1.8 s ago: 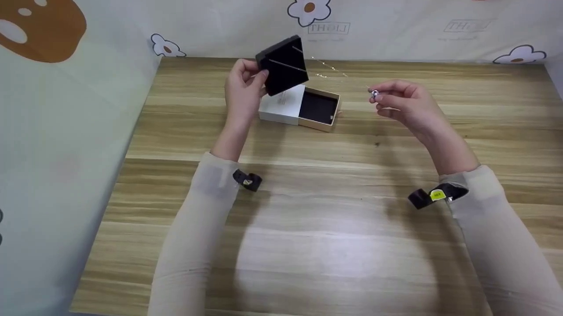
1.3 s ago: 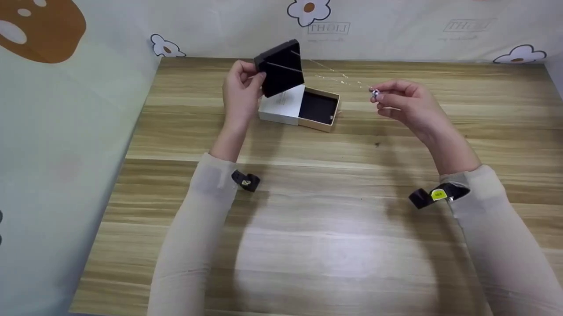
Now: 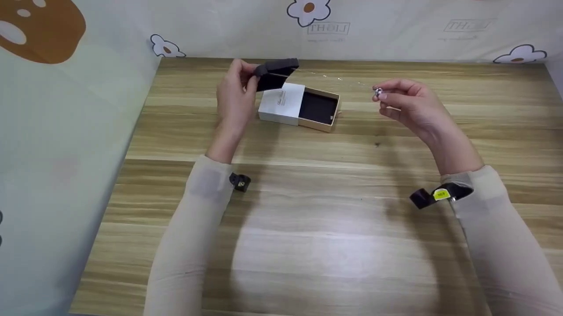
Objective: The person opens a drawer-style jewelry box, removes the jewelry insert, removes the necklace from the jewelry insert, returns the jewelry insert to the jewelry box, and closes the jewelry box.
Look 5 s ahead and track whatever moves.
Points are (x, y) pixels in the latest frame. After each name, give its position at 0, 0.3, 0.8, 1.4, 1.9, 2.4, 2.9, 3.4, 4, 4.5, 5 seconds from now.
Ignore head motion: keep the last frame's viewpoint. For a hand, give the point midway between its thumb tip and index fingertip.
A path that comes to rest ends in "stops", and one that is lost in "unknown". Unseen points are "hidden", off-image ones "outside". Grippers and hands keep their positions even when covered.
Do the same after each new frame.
black foam jewelry insert: (274, 74) (274, 74) (273, 76) (272, 77) (270, 76) (270, 77) (269, 77) (262, 78) stops
silver pendant necklace: (378, 91) (379, 89) (380, 88) (386, 85) (393, 78) (396, 76) (396, 76) (407, 73) (423, 65) (435, 59) (446, 49)
left hand: (253, 76) (253, 76) (253, 79) (252, 79) (250, 78) (250, 79) (251, 79) (243, 80) stops
right hand: (374, 95) (375, 93) (376, 91) (381, 88) (388, 82) (393, 80) (393, 80) (403, 77) (419, 69) (430, 64) (440, 54)

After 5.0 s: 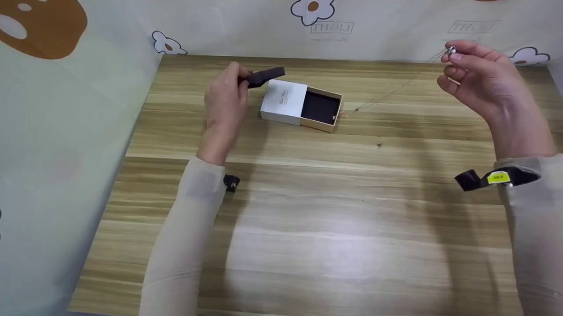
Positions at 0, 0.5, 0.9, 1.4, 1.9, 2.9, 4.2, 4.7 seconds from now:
black foam jewelry insert: (263, 75) (263, 76) (263, 77) (264, 77) (264, 78) (265, 79) (271, 82) (280, 82)
silver pendant necklace: (450, 50) (453, 41) (451, 54) (454, 75) (455, 90) (453, 116) (448, 130) (448, 130)
left hand: (244, 79) (244, 79) (244, 80) (245, 81) (246, 81) (246, 81) (254, 83) (261, 80)
right hand: (445, 56) (448, 46) (444, 58) (449, 79) (451, 93) (447, 119) (440, 118) (421, 113)

